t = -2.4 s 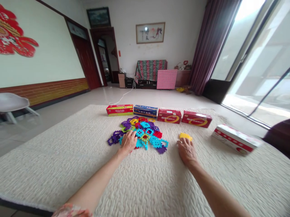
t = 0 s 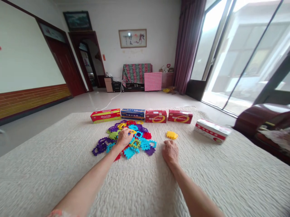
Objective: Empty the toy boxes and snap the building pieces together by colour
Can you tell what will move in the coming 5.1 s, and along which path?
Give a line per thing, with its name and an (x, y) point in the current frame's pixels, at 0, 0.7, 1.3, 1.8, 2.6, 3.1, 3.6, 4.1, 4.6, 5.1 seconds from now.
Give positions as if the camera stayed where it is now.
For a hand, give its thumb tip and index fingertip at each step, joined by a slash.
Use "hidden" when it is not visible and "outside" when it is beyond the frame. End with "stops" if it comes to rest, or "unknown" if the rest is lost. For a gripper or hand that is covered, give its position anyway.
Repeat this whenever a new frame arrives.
yellow open-frame building piece: (132, 132) (164, 128) stops
yellow window building piece: (122, 126) (122, 126) (124, 125) (126, 119) (159, 135) stops
yellow solid building piece: hidden hidden hidden hidden hidden (128, 123) (124, 120) (146, 136) (167, 135) (166, 140)
left hand: (132, 133)/(133, 133) (131, 125)/(133, 124) (122, 130)/(126, 125) (127, 120)/(128, 118) (124, 122)/(127, 120) (125, 125)/(128, 124) (124, 123)/(124, 124) (141, 141)/(144, 140) (157, 154)/(156, 145) (137, 145)/(136, 145)
right hand: (167, 145)/(165, 142) (167, 146)/(164, 144) (154, 135)/(151, 134) (156, 133)/(154, 131) (142, 123)/(139, 122) (139, 126)/(138, 125) (137, 124)/(137, 123) (144, 136)/(144, 137) (170, 133)/(170, 130) (148, 135)/(144, 131)

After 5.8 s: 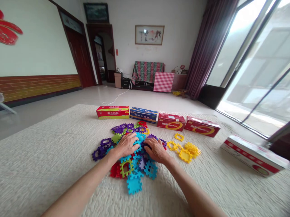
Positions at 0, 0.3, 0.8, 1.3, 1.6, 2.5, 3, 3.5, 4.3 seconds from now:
yellow cut-out building piece: (144, 131) (144, 131) (143, 130) (162, 133) (180, 144) stops
left hand: (138, 145)/(139, 142) (135, 134)/(137, 133) (133, 132)/(135, 131) (117, 134)/(120, 132) (110, 141)/(109, 137) (138, 147)/(139, 143) (151, 193)/(153, 170) (149, 169)/(150, 158) (145, 164)/(149, 156)
right hand: (145, 146)/(143, 144) (149, 136)/(146, 135) (145, 132)/(145, 130) (164, 137)/(161, 131) (157, 143)/(157, 135) (147, 149)/(144, 142) (155, 154)/(154, 149) (152, 155)/(150, 150) (153, 155)/(150, 150)

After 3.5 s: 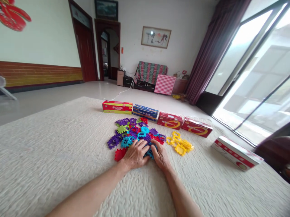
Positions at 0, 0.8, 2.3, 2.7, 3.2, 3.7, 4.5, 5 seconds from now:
left hand: (149, 157)/(150, 148) (146, 153)/(149, 146) (149, 160)/(155, 153) (149, 162)/(152, 155) (150, 161)/(152, 156) (149, 161)/(151, 155) (148, 157)/(152, 154) (176, 140)/(175, 138)
right hand: (153, 146)/(150, 141) (154, 146)/(151, 141) (159, 144)/(156, 135) (158, 143)/(156, 134) (157, 138)/(152, 134) (150, 130)/(147, 123) (163, 146)/(159, 142) (190, 145)/(188, 142)

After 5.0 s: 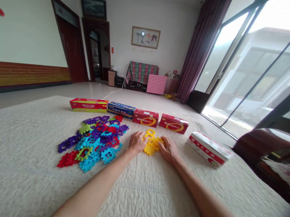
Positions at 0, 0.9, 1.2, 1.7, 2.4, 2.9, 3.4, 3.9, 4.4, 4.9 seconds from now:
yellow window building piece: (146, 138) (150, 141) stops
yellow solid building piece: (157, 143) (161, 145) (162, 146) (162, 146) (162, 146) (171, 141) (169, 141) (169, 140) (169, 140) hidden
yellow solid building piece: hidden hidden hidden hidden hidden (159, 147) (159, 147) (159, 147) (160, 147) (168, 139)
left hand: (146, 137)/(146, 135) (151, 142)/(153, 141) (152, 145)/(154, 141) (153, 144)/(154, 141) (152, 142)/(153, 141) stops
right hand: (160, 143)/(160, 139) (164, 140)/(161, 138) (166, 141)/(163, 136) (159, 154)/(157, 144) (164, 154)/(161, 142) (169, 145)/(168, 137) (171, 145)/(168, 139) (166, 146)/(164, 140) (161, 151)/(158, 143) (168, 142)/(166, 138)

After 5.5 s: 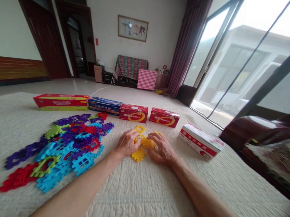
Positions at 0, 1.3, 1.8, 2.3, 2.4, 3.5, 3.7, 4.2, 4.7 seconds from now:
yellow solid building piece: (149, 143) (158, 136) stops
yellow solid building piece: hidden (145, 145) (145, 145) (145, 145) (145, 145) (153, 136) (160, 132) (159, 135) (159, 134)
left hand: (140, 138)/(141, 136) (144, 149)/(148, 141) (145, 149)/(148, 143) (133, 131)/(136, 129) (132, 130)/(135, 129) (135, 137)/(139, 135) (135, 137)/(139, 135) (135, 136)/(139, 135) (131, 135)/(137, 134)
right hand: (151, 149)/(147, 139) (157, 140)/(157, 133) (158, 138)/(157, 133) (158, 140)/(157, 133) (159, 140)/(157, 133) (154, 141)/(152, 133) (163, 136)/(160, 129) (162, 138)/(159, 131) (137, 159)/(137, 152)

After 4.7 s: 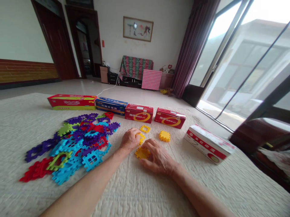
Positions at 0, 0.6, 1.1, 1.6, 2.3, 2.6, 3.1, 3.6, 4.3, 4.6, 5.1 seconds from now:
yellow open-frame building piece: (145, 129) (145, 129) (145, 129) (145, 129) (145, 129) (145, 129) (145, 129) (145, 129) (143, 131) (150, 148) (150, 149)
yellow window building piece: (141, 139) (136, 142) stops
yellow solid building piece: (142, 153) (143, 151) (148, 148) (149, 148) (166, 134) stops
left hand: (136, 135)/(142, 134) (133, 138)/(136, 137) (133, 137)/(135, 137) (132, 137)/(135, 138) (133, 138)/(135, 137) (133, 138)/(135, 137) (133, 138)/(135, 137) (132, 138)/(135, 138) (128, 134)/(131, 130) (128, 136)/(132, 133) (129, 136)/(132, 134)
right hand: (143, 159)/(143, 152) (143, 159)/(142, 147) (152, 142)/(148, 142) (147, 152)/(147, 142) (165, 137)/(164, 129) (163, 138)/(163, 130) (166, 141)/(166, 127) (168, 140)/(165, 126) (149, 135)/(143, 133) (155, 145)/(151, 147) (152, 155)/(150, 146)

